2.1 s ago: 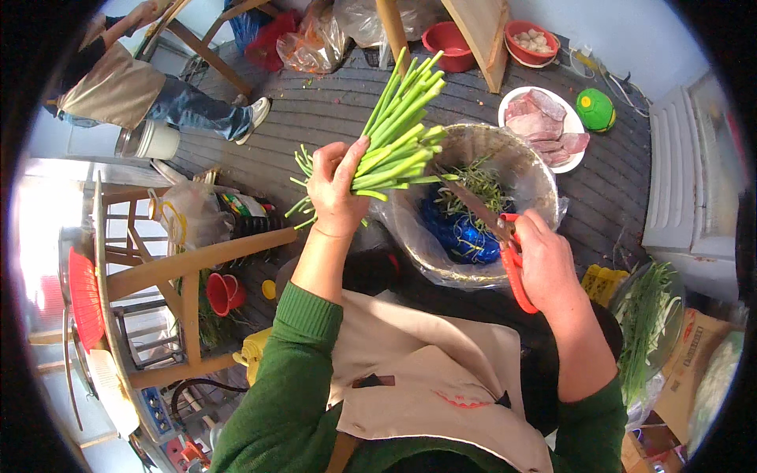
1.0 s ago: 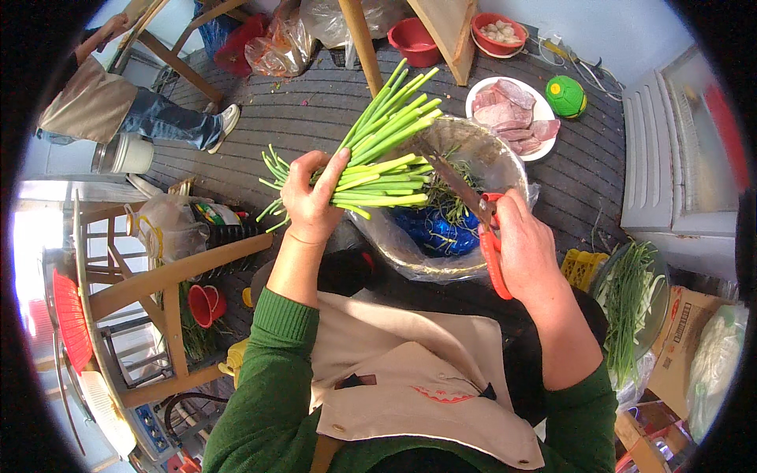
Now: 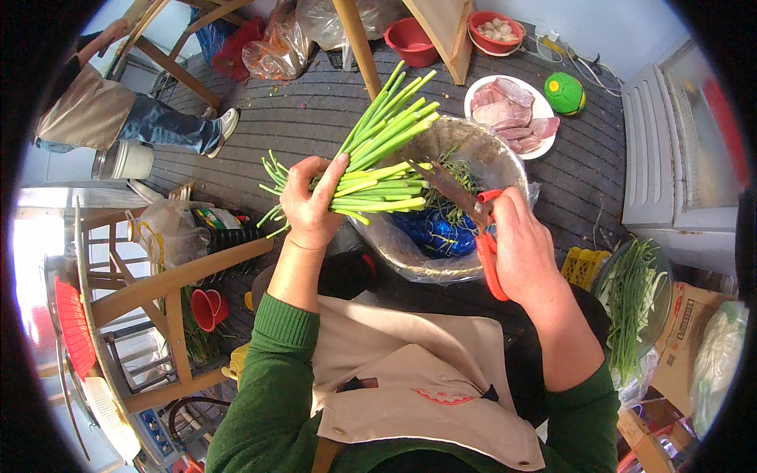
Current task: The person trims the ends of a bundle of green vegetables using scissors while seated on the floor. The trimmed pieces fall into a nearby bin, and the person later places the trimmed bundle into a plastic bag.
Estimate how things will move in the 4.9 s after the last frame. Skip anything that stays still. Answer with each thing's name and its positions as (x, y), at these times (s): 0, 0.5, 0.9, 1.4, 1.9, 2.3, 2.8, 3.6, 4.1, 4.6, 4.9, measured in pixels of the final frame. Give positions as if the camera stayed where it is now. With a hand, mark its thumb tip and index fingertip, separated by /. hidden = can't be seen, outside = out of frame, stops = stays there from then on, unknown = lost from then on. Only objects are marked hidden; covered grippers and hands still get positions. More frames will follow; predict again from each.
bundle of green garlic scapes: (352, 173) (350, 170) (363, 170) (365, 169) (368, 171) (368, 170) (368, 169) (372, 176) (371, 178) (377, 176) (377, 175)
red-handled scissors: (479, 213) (495, 220) (491, 222) (527, 221) (463, 234) (458, 236) (460, 234) (454, 241) (446, 247) (437, 253) (442, 246)
left hand: (345, 181)/(345, 154) (342, 182)/(342, 154) (346, 183)/(357, 156) (346, 180)/(365, 151) (344, 179)/(366, 151) (345, 179)/(369, 151) (347, 181)/(368, 156) (356, 184)/(373, 169) (353, 182)/(371, 167) (363, 185)/(379, 173) (364, 184)/(378, 173)
right hand: (490, 233)/(493, 207) (506, 241)/(507, 210) (506, 242)/(506, 207) (497, 266)/(493, 245) (466, 273)/(455, 256) (468, 271)/(452, 255) (449, 258)/(460, 263) (465, 300)/(434, 293) (463, 304)/(422, 299) (452, 311)/(415, 302) (460, 307)/(418, 299)

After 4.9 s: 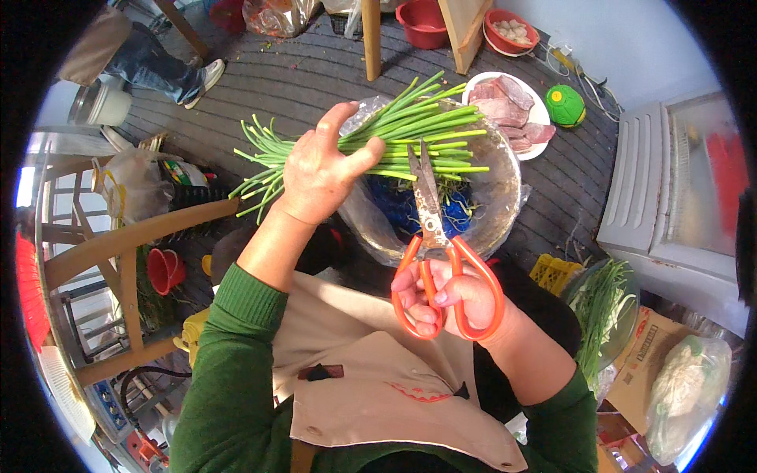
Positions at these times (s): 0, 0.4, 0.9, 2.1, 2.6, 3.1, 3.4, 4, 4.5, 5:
bundle of green garlic scapes: (371, 145) (371, 147) (371, 146) (364, 142) (356, 149) (353, 149) (354, 153) (335, 139) (344, 149) (354, 155)
red-handled scissors: (434, 234) (434, 234) (435, 232) (479, 202) (478, 200) (481, 195) (486, 193) (546, 165) (507, 157) (506, 159)
left hand: (354, 153)/(374, 143) (356, 155)/(376, 145) (354, 155)/(377, 140) (346, 157)/(359, 130) (359, 175)/(356, 141) (360, 178)/(362, 136) (364, 182)/(366, 143) (345, 169)/(344, 145) (353, 164)/(353, 149) (361, 170)/(372, 156)
right hand: (445, 302)/(400, 288) (452, 297)/(404, 286) (431, 278)/(413, 261) (449, 238)/(448, 229) (472, 225)/(485, 202) (484, 220)/(501, 198) (488, 217)/(504, 197) (538, 192)/(549, 183) (506, 187)/(526, 172) (510, 187)/(530, 172)

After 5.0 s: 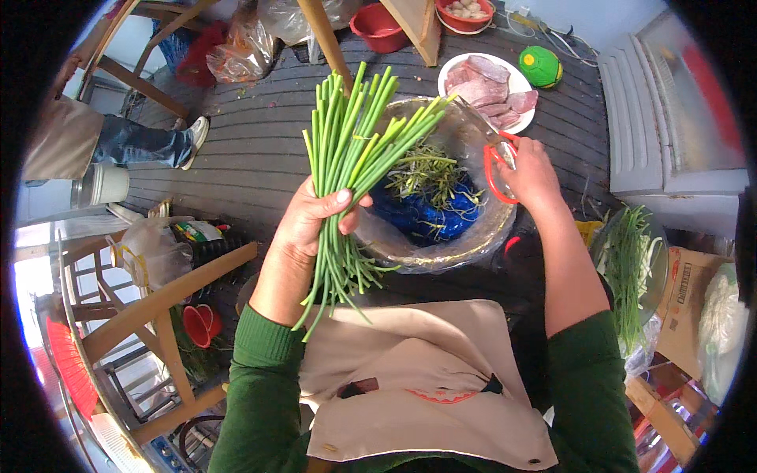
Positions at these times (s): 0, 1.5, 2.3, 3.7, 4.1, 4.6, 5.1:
bundle of green garlic scapes: (339, 180) (381, 199) (411, 197) (683, 263) (626, 269) (630, 257) (633, 263)
left hand: (348, 192)/(357, 175) (385, 213)/(401, 190) (433, 223)/(432, 214) (435, 207)/(451, 199) (453, 202)/(461, 194) (450, 206)/(455, 196) (445, 204)/(450, 194)
right hand: (505, 165)/(520, 144) (432, 143)/(418, 149) (389, 199)/(382, 176) (674, 284)/(684, 283) (624, 282)/(643, 266) (612, 284)/(641, 254) (628, 286)/(641, 268)

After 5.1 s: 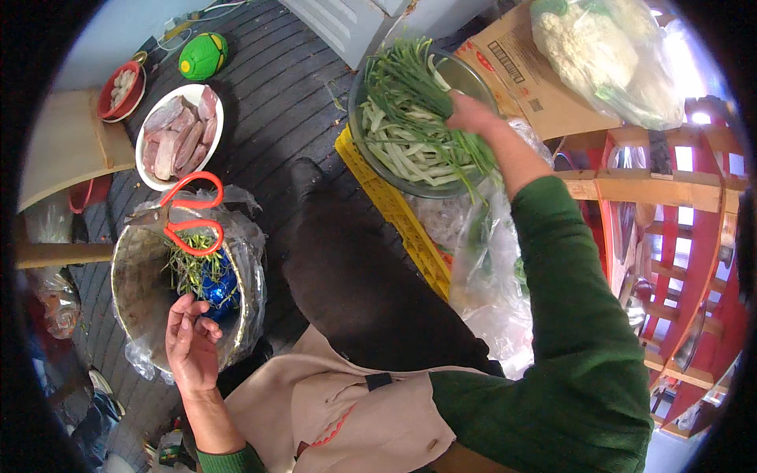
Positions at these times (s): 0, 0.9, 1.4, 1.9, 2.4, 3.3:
left hand: (184, 318)/(188, 295) (214, 358)/(219, 357) (241, 356)/(234, 342) (232, 354)/(192, 342) (113, 425)/(89, 429) outside
right hand: (448, 126)/(447, 97) (391, 292)/(378, 288) (499, 275)/(500, 264) (456, 256)/(455, 244) (407, 284)/(397, 278) (453, 241)/(455, 240)

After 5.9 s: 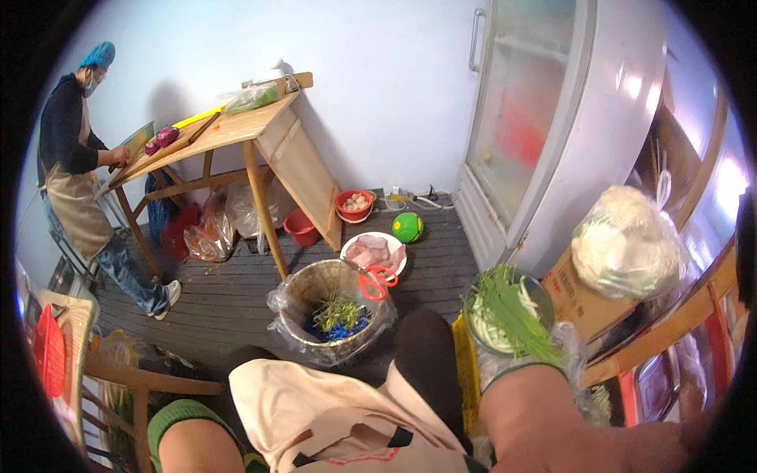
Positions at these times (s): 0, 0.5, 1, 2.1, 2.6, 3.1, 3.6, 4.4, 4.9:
right hand: outside outside outside (387, 321)/(388, 315) (383, 329)/(385, 323) (383, 329)/(383, 326) (389, 332)/(390, 330) (395, 330)/(394, 326) (395, 328)/(395, 326)

